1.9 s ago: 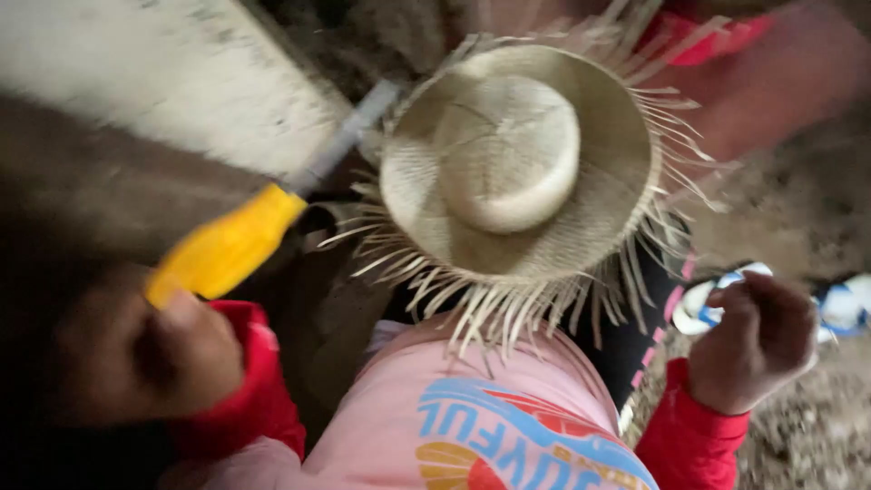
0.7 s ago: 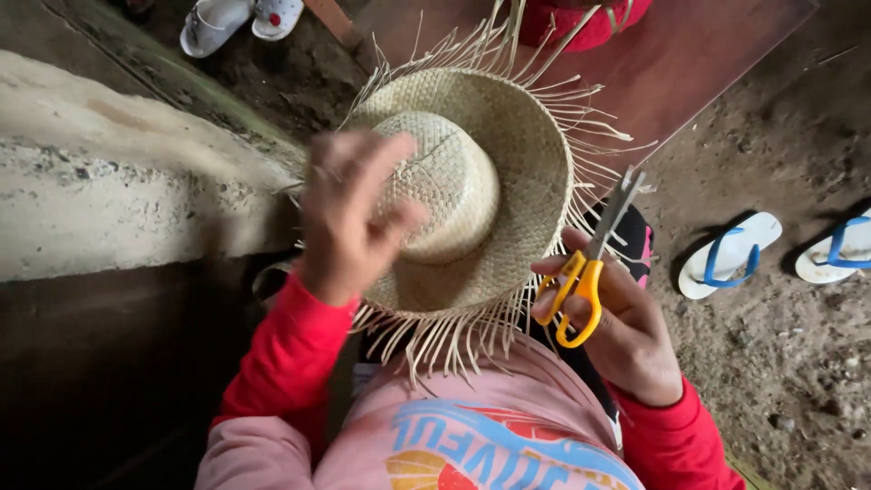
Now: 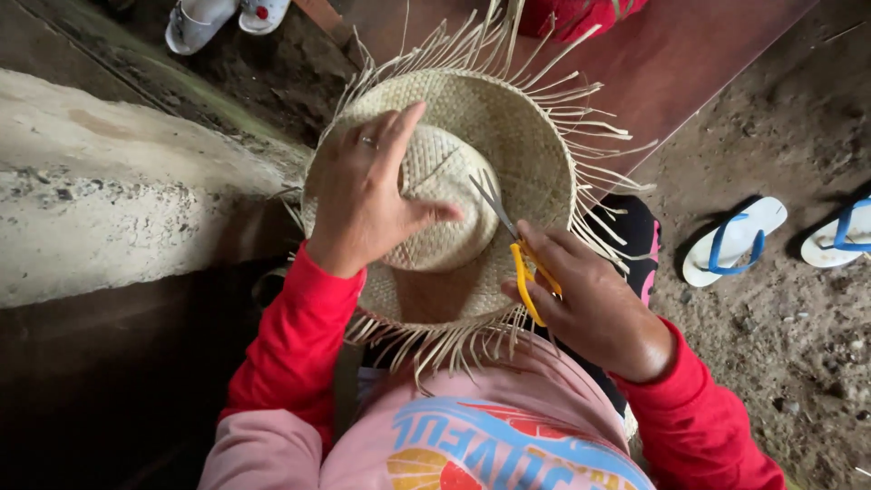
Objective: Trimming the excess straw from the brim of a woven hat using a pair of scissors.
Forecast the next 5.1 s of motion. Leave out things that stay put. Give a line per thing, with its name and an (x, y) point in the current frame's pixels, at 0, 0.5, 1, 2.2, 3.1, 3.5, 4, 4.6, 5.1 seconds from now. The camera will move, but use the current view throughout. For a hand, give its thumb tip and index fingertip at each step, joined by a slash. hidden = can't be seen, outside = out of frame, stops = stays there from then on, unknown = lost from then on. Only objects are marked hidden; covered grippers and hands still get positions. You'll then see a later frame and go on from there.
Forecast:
yellow-handled scissors: (521, 248) (509, 242) (515, 244) (676, 224) (638, 300) (584, 357) (565, 349) (645, 336) (645, 323)
woven straw hat: (438, 199) (438, 214) (438, 225) (436, 218) (436, 196) (442, 196) (442, 199) (445, 194) (433, 197)
left hand: (461, 219)/(419, 105) (456, 245)/(412, 127) (455, 264)/(414, 145) (411, 276)/(381, 202) (468, 312)/(471, 296) (506, 298)/(506, 312) (509, 296)/(509, 316) (528, 281)/(539, 268) (398, 329)/(411, 306)
right hand: (510, 286)/(517, 223) (503, 282)/(501, 233) (509, 285)/(506, 239) (645, 259)/(660, 210) (639, 330)/(643, 283) (604, 384)/(597, 342) (584, 374)/(574, 337) (652, 373)/(664, 317) (627, 353)/(656, 312)

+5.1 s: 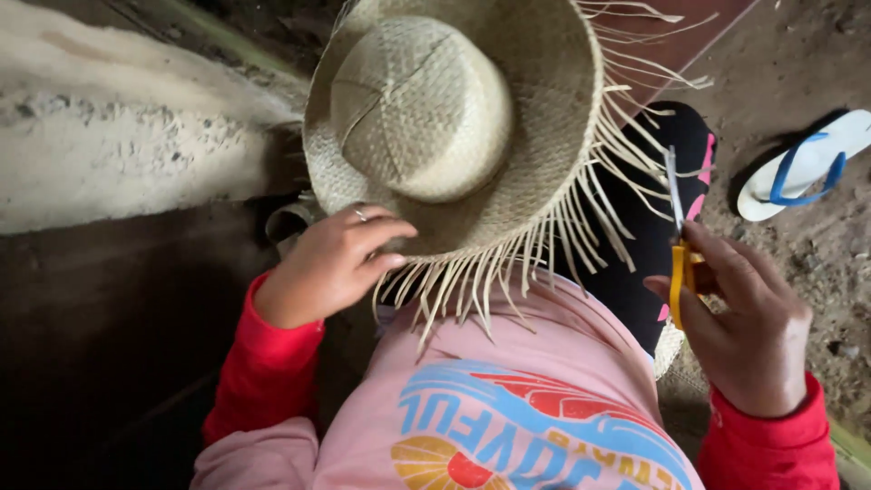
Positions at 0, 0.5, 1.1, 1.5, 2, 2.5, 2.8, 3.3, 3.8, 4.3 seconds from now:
yellow-handled scissors: (679, 245) (694, 205) (676, 197) (666, 225) (599, 195) (601, 193) (639, 187) (655, 169) (639, 175) (809, 260)
woven straw hat: (442, 116) (442, 116) (433, 115) (431, 117) (426, 120) (427, 118) (428, 116) (415, 108) (417, 103) (582, 103)
left hand: (401, 256)/(415, 232) (348, 233)/(359, 227) (500, 233)/(506, 204) (573, 205)/(587, 140) (565, 178)/(579, 100) (567, 177)/(581, 96) (566, 176)/(569, 93) (248, 133)/(235, 103) (307, 155)/(287, 114) (380, 137)/(359, 47)
right hand: (656, 279)/(694, 231) (694, 227)/(704, 180) (689, 217)/(692, 179) (634, 267)/(672, 192) (593, 231)/(612, 170) (598, 229)/(606, 174) (616, 224)/(650, 166) (621, 212)/(658, 148) (609, 211)/(632, 150) (744, 272)/(802, 230)

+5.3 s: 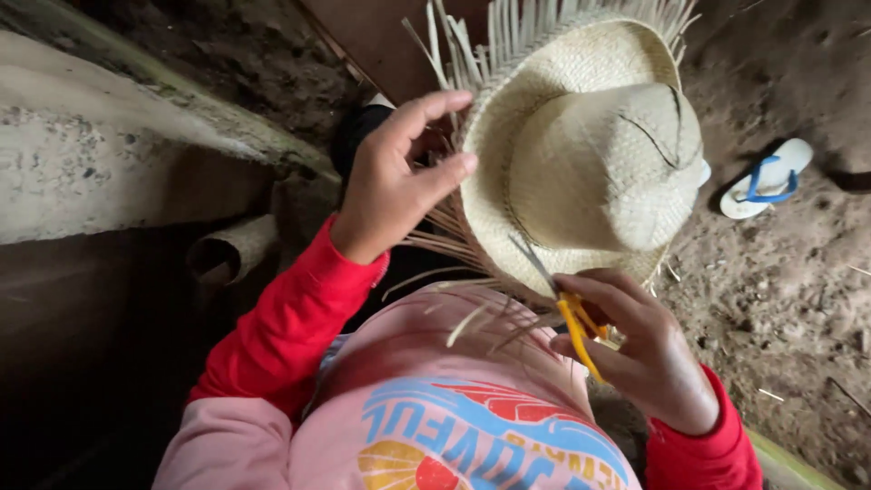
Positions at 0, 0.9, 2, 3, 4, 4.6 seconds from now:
yellow-handled scissors: (562, 298) (534, 294) (483, 250) (496, 277) (716, 107) (563, 68)
woven straw hat: (582, 161) (581, 152) (589, 155) (601, 151) (587, 169) (570, 158)
left hand: (473, 157)/(466, 99) (437, 150)/(448, 146) (458, 168)/(451, 172) (511, 216)/(547, 164) (505, 52)/(482, 49) (479, 22)/(489, 42)
right hand: (554, 348)/(560, 281) (535, 330)/(537, 281) (498, 273)/(486, 236) (506, 305)/(497, 267) (712, 148)/(727, 83) (579, 94)/(585, 71)

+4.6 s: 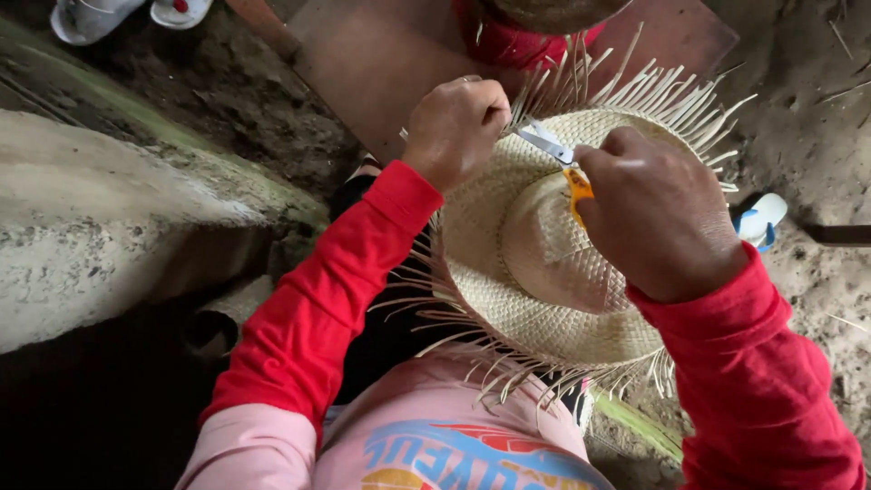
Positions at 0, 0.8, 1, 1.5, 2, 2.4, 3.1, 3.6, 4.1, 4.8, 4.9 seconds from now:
yellow-handled scissors: (568, 166) (556, 157) (553, 159) (734, 212) (755, 393) (681, 426) (627, 455) (558, 441) (540, 417) (601, 388) (602, 387)
woven straw hat: (572, 238) (568, 239) (566, 241) (585, 239) (599, 268) (606, 302) (592, 293) (587, 287) (581, 296) (596, 285) (596, 277)
left hand: (485, 114)/(495, 132) (505, 110)/(501, 128) (503, 113)/(499, 131) (481, 207)/(507, 166) (494, 332)/(507, 339) (490, 396)/(486, 397) (482, 396)/(488, 394) (502, 388)/(498, 395) (493, 389)/(486, 406) (454, 351)/(452, 348) (478, 352)/(480, 352)
right hand: (583, 192)/(588, 170) (579, 173)/(590, 184) (580, 172)/(585, 182) (704, 247)/(732, 189) (745, 416)/(765, 388) (669, 440)/(690, 411) outside/(623, 432) (548, 481)/(552, 423) (537, 456)/(533, 406) (586, 422)/(597, 379) (585, 420)/(596, 380)

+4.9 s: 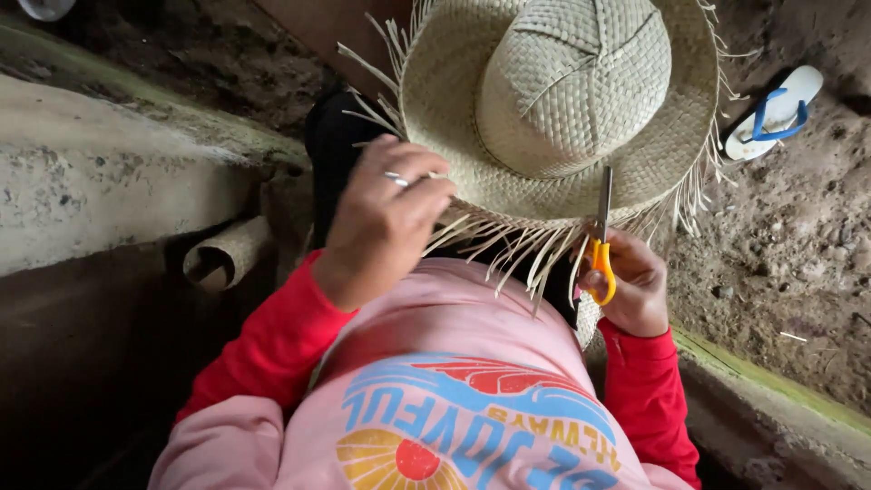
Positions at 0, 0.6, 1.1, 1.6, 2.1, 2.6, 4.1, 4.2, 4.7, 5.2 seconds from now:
yellow-handled scissors: (602, 242) (597, 133) (500, 178) (508, 173) (532, 29) outside (542, 39) (558, 53) (581, 259) (543, 244)
woven straw hat: (565, 82) outside outside outside outside outside outside outside outside (424, 47)
left hand: (452, 194)/(453, 193) (492, 152)/(473, 151) (441, 123)/(435, 117) (407, 26)/(410, 3) outside/(399, 20) (426, 6)/(409, 31) (412, 2)/(395, 26) outside (514, 175)/(509, 191) (452, 259)/(435, 280)
right hand: (586, 278)/(596, 237) (561, 173)/(590, 125) (493, 235)/(493, 167) (498, 225)/(502, 169) (547, 92)/(527, 19) outside/(495, 3) (576, 62)/(541, 58) (600, 93)/(552, 44) (571, 301)/(569, 244) (530, 259)/(549, 218)

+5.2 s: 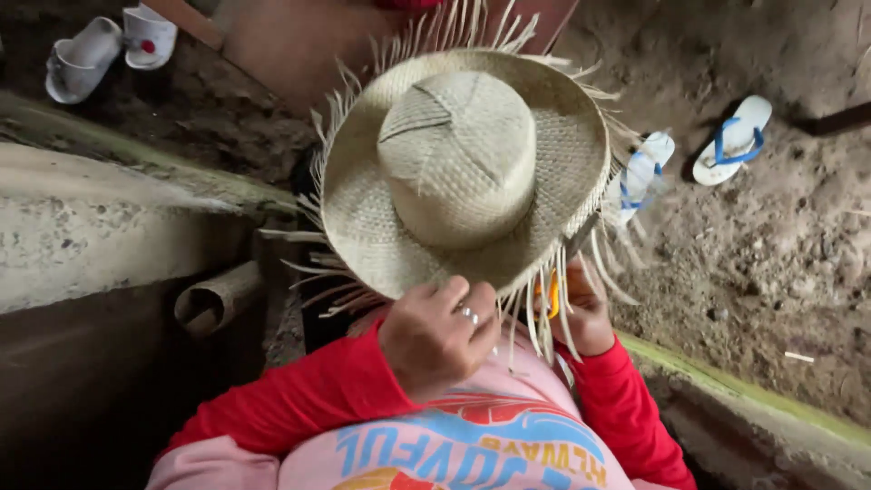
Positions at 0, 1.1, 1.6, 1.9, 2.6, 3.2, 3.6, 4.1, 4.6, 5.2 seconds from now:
yellow-handled scissors: (551, 290) (450, 269) (451, 271) (443, 264) (435, 256) (439, 254) (440, 252) (441, 251) (441, 252) (531, 271)
woven straw hat: (463, 170) (365, 113) (370, 116) stops
left hand: (490, 307)/(478, 322) (393, 229)/(391, 234) (395, 238)/(393, 247) (401, 247)/(398, 253) (409, 246)/(408, 248) (413, 245)/(412, 250) (414, 247)/(413, 253) (414, 244)/(415, 248) (416, 243)/(417, 247) (406, 243)/(407, 250)
right hand: (542, 303)/(554, 269) (481, 305)/(434, 268) (476, 309)/(435, 268) (470, 308)/(431, 262) (467, 290)/(423, 255) (474, 283)/(421, 261) (473, 278)/(423, 262) (472, 277)/(425, 258) (469, 284)/(433, 256) (550, 318)/(511, 284)

